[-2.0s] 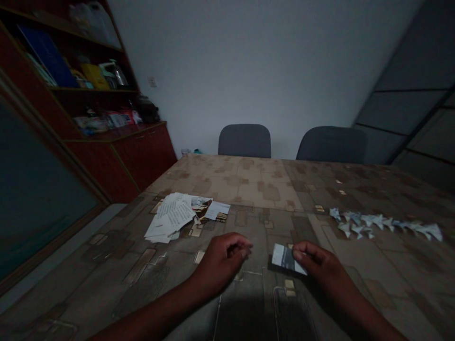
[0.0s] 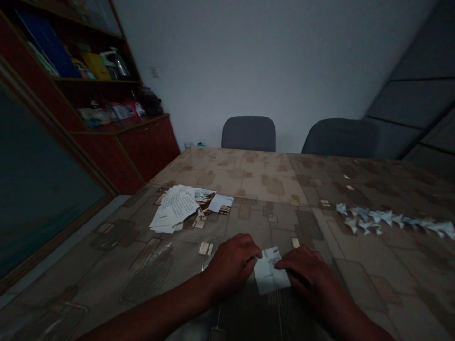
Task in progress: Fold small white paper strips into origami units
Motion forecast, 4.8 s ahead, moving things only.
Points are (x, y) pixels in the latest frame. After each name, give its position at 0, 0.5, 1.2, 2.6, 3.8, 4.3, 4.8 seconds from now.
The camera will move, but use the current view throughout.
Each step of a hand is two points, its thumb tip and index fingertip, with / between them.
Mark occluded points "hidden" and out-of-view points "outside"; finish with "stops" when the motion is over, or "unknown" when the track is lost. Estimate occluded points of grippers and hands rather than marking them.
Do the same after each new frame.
small white printed paper: (271, 271) (270, 269) (269, 260) stops
left hand: (255, 259)/(263, 261) (263, 305)/(268, 275) (259, 267)/(255, 265) (257, 279)/(265, 273) (253, 279)/(258, 277) (246, 282)/(257, 277) (247, 280)/(255, 278)
right hand: (288, 273)/(274, 271) (281, 273)/(275, 273) (276, 260)/(282, 267) (276, 258)/(281, 264) (275, 260)/(277, 238) (286, 259)/(285, 233) (274, 261)/(275, 233)

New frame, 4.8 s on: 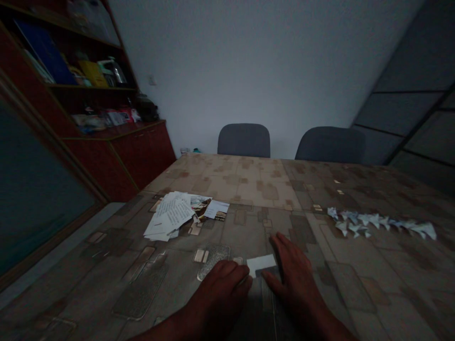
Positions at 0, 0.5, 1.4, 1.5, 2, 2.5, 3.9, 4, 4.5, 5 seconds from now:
small white printed paper: (262, 265) (264, 264) (261, 268) (262, 270) (267, 274) (268, 274) (267, 262) (267, 262) (267, 265) (272, 261)
left hand: (243, 287)/(251, 285) (257, 290)/(266, 278) (236, 291)/(252, 280) (236, 291)/(252, 281) (246, 246)/(252, 239) (268, 280)/(271, 267) (261, 256)/(248, 252) (261, 254)/(250, 252) (261, 257)/(260, 252) (261, 255)/(264, 247)
right hand: (270, 268)/(271, 238) (280, 266)/(276, 239) (275, 266)/(270, 265) (275, 265)/(272, 264) (284, 262)/(282, 271) (282, 272)/(280, 277) (288, 271)/(276, 270) (286, 271)/(275, 269) (282, 276)/(274, 276) (289, 268)/(278, 270)

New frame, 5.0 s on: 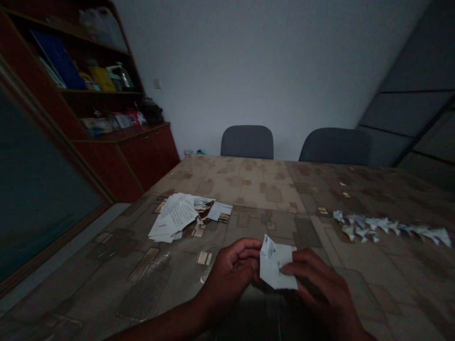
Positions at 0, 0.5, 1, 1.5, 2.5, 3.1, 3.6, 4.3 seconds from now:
small white printed paper: (276, 264) (277, 273) (274, 277) (274, 283) (273, 273) (272, 279) (273, 278) (275, 276)
left hand: (264, 258)/(267, 250) (269, 277)/(269, 258) (260, 279)/(273, 281) (257, 284)/(271, 292) (264, 280)/(267, 264) (266, 279)/(269, 285) (268, 278)/(271, 284) (276, 299)/(274, 283)
right hand: (293, 273)/(281, 274) (287, 286)/(277, 283) (292, 284)/(276, 276) (285, 280)/(280, 271) (284, 280)/(281, 288) (282, 284)/(278, 293) (278, 282)/(278, 295) (278, 279)/(278, 291)

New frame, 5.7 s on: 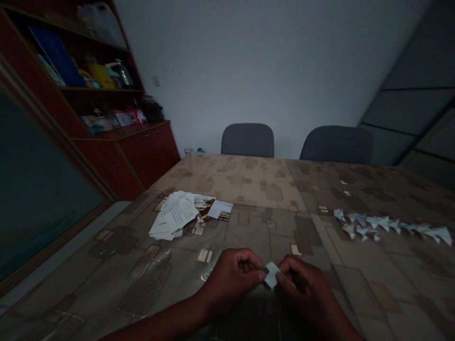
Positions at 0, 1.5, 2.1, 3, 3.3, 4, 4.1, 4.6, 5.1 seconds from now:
small white printed paper: (272, 275) (267, 272) (266, 281) (270, 287) stops
left hand: (268, 275)/(262, 276) (264, 268)/(256, 275) (255, 275)/(258, 271) (266, 299)/(262, 291) (268, 294)/(260, 292) (267, 293)/(263, 291) (266, 290)/(263, 289) (263, 288)/(263, 287) (268, 290)/(265, 289)
right hand: (278, 273)/(282, 288) (277, 282)/(268, 278) (275, 285)/(274, 292) (280, 291)/(281, 301) (279, 289)/(280, 299) (282, 287)/(281, 298) (283, 287)/(280, 296) (280, 286)/(281, 293) (282, 283)/(281, 289)

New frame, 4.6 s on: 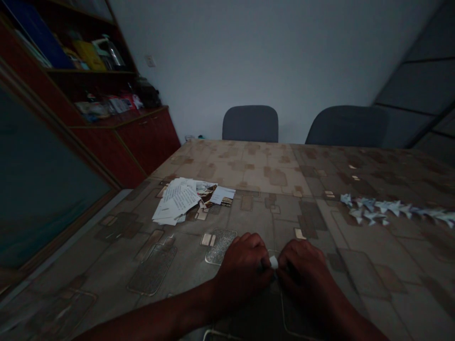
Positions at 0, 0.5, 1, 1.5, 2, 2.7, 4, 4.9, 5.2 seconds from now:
left hand: (267, 269)/(267, 269) (271, 271)/(268, 270) (270, 269)/(265, 278) (273, 275)/(272, 270) (273, 272)/(270, 272) (269, 268)/(270, 272) (266, 268)/(270, 269) (265, 267)/(265, 266) (270, 272)/(271, 273)
right hand: (283, 267)/(284, 273) (285, 265)/(284, 270) (289, 268)/(291, 279) (288, 266)/(284, 269) (288, 272)/(285, 277) (293, 271)/(289, 273) (284, 266)/(281, 269) (287, 265)/(282, 264) (287, 265)/(282, 261)

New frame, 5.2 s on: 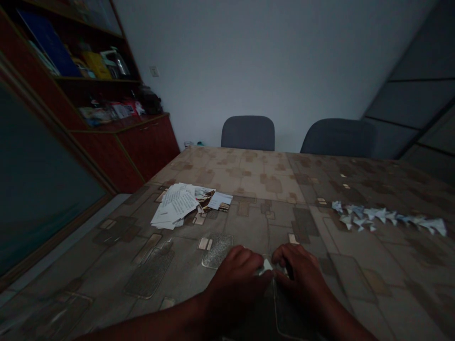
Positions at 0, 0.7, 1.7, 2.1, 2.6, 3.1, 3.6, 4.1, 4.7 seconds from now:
small white printed paper: (267, 267) (270, 266) (272, 255) (268, 254) (269, 258) stops
left hand: (264, 277)/(265, 278) (259, 278)/(262, 273) (256, 241)/(269, 248) (260, 245)/(269, 248) (255, 256)/(266, 255) (258, 267)/(267, 265) (259, 267)/(264, 264) (258, 268)/(267, 268) (262, 271)/(268, 268)
right hand: (281, 270)/(276, 266) (277, 257)/(274, 261) (277, 252)/(273, 253) (274, 255)/(273, 258) (273, 260)/(275, 263) (271, 259)/(274, 261) (275, 255)/(276, 259) (275, 255)/(276, 257) (281, 251)/(278, 250)

